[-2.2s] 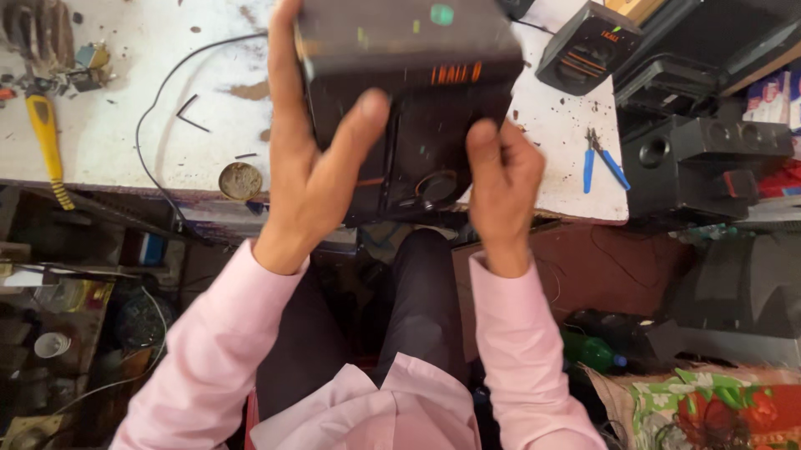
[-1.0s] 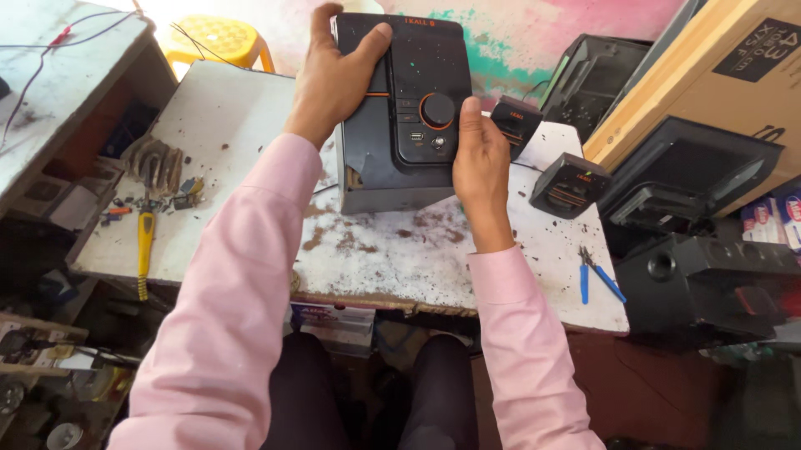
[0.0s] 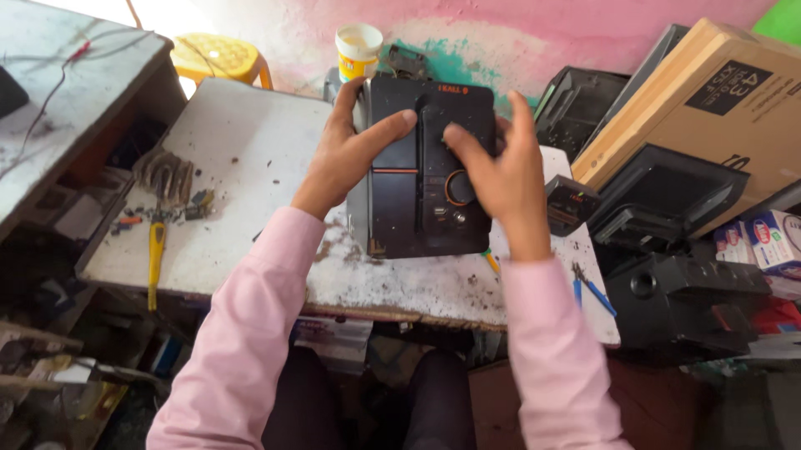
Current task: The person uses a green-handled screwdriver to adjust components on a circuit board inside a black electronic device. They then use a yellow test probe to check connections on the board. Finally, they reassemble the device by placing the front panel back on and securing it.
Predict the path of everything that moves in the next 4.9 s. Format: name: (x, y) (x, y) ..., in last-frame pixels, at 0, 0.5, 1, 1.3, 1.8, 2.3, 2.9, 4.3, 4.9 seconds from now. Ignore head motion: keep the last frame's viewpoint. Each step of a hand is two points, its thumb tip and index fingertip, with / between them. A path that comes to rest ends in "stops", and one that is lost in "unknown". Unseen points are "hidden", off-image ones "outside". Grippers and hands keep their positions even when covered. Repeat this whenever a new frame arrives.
black wooden subwoofer cabinet: (416, 169) (423, 205) (420, 177) (427, 192) stops
black front panel with knob and circuit board: (429, 169) (446, 301) (431, 258) (434, 258) (437, 329) (430, 334) (434, 327) (438, 317) (431, 326)
yellow soldering iron: (158, 238) (158, 238) (158, 238) (158, 238) (158, 238) (158, 238) (158, 238) (170, 240) (232, 381)
left hand: (407, 123)/(374, 79) (429, 288)/(383, 200) (409, 260)/(364, 213) (413, 282)/(373, 248) (406, 347)/(389, 312) (389, 355)/(379, 323) (388, 348)/(381, 319) (184, 304)/(159, 297) outside
right hand: (443, 139)/(499, 97) (424, 310)/(500, 255) (426, 267)/(479, 232) (460, 268)/(475, 248) (460, 344)/(484, 320) (460, 356)/(475, 343) (466, 343)/(481, 320) (490, 339)/(505, 308) outside

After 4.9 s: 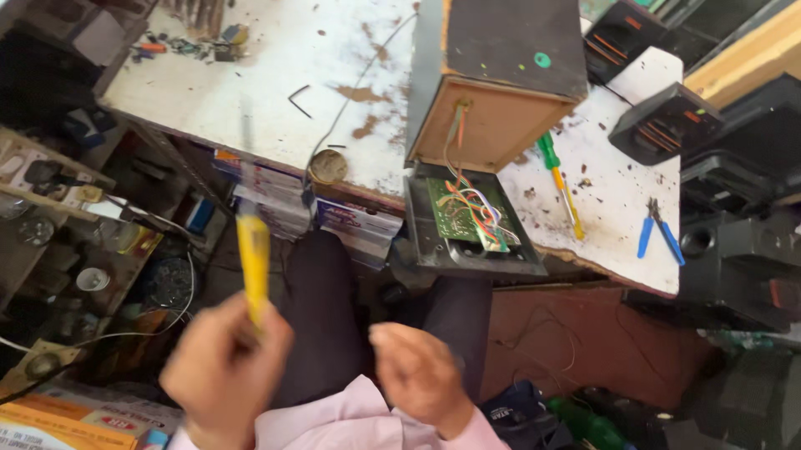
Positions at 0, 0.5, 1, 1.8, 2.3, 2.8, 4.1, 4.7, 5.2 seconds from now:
black front panel with knob and circuit board: (469, 221) (469, 221) (467, 227) (443, 224) (438, 225) (439, 224) (435, 225) (438, 225) (440, 222)
yellow soldering iron: (253, 238) (609, 339) (584, 290) (557, 215) (552, 218) (560, 212) (536, 217) (557, 208) (543, 208)
left hand: (276, 310)/(260, 304) (439, 317)/(416, 272) (402, 229)/(430, 209) (387, 215)/(409, 197) (391, 218)/(406, 201) (391, 222)/(406, 205) (384, 222)/(405, 208) stops
right hand: (390, 344)/(389, 336) (633, 372)/(614, 344) (618, 305)/(597, 284) (573, 228)/(586, 212) (568, 223)/(586, 214) (569, 227)/(581, 214) (546, 231)/(563, 227) (579, 223)/(588, 215) (564, 225)/(568, 220)

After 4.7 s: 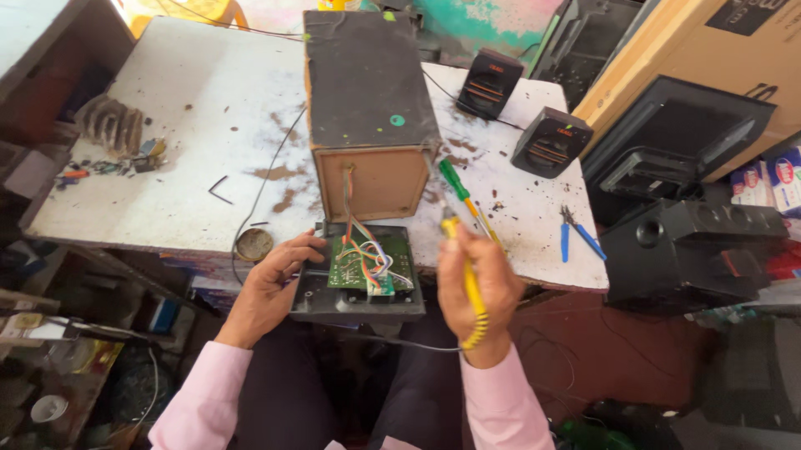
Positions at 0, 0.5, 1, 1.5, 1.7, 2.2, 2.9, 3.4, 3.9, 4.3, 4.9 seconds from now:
black front panel with knob and circuit board: (360, 271) (358, 268) (338, 269) (327, 265) (333, 259) (338, 261) (335, 262) (334, 270) (324, 271) (331, 272) (330, 272)
yellow soldering iron: (453, 233) (429, 236) (349, 244) (332, 242) (330, 242) (354, 228) (343, 237) (345, 239) (328, 247) (346, 241) (338, 242)
left hand: (305, 281)/(321, 262) (301, 283)/(315, 262) (294, 282)/(307, 262) (287, 282)/(302, 258) (288, 280)/(301, 254) (293, 277)/(303, 253) (294, 279)/(305, 254) (292, 284)/(307, 260) stops
right hand: (453, 243)/(458, 235) (436, 248)/(441, 243) (352, 258)/(354, 246) (334, 254)/(339, 252) (329, 250)/(336, 246) (345, 242)/(356, 238) (336, 247)/(348, 243) (334, 257)/(342, 252) (324, 261)/(331, 251) (338, 260)/(346, 248) (327, 261)/(336, 254)

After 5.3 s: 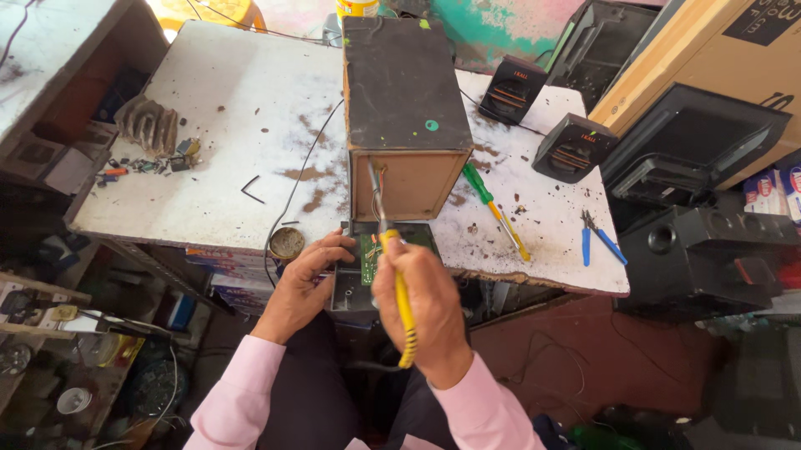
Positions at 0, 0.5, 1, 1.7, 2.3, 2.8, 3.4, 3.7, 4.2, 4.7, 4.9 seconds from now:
yellow soldering iron: (390, 244) (441, 259) (459, 280) (451, 276) (455, 269) (463, 266) (460, 261) stops
right hand: (381, 256)/(392, 251) (452, 281)/(457, 273) (459, 286)/(461, 277) (450, 282)/(456, 279) (454, 276)/(459, 268) (464, 272)/(468, 264) (459, 271)/(465, 262) (456, 270)/(463, 263) (465, 265)/(469, 258) stops

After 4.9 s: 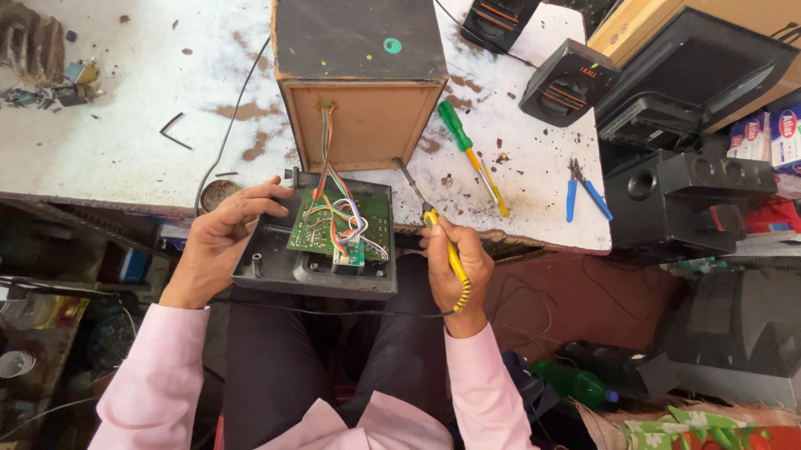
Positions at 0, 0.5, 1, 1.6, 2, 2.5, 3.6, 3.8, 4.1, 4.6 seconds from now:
yellow soldering iron: (433, 221) (422, 227) (422, 228) (419, 224) (434, 219) (426, 222) (412, 234) (424, 228) (467, 246) (443, 201)
right hand: (436, 229)/(437, 223) (418, 235)/(426, 233) (418, 237)/(425, 239) (419, 233)/(424, 229) (437, 226)/(437, 224) (427, 231)/(432, 226) (416, 239)/(421, 242) (423, 235)/(423, 241) (472, 253)/(472, 248) (451, 215)/(458, 213)

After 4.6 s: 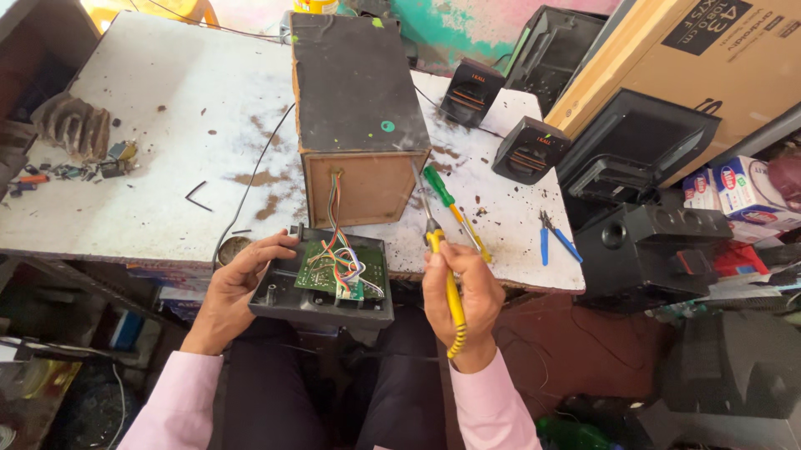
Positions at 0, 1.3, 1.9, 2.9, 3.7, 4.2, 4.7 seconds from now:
black front panel with knob and circuit board: (328, 275) (327, 278) (326, 279) (286, 272) (290, 272) (292, 272) (303, 278)
yellow soldering iron: (437, 243) (444, 239) (456, 233) (349, 240) (358, 232) (346, 235) (334, 246)
left hand: (294, 275)/(298, 250) (292, 272)/(299, 250) (291, 270)/(299, 251) (286, 273)/(291, 252) (286, 274)/(291, 252) (286, 277)/(293, 254) (279, 297)/(267, 240)
right hand: (444, 254)/(449, 252) (447, 252)/(450, 251) (460, 243)/(460, 248) (352, 253)/(362, 250) (348, 253)/(359, 248) (347, 252)/(358, 247) (334, 262)/(344, 256)

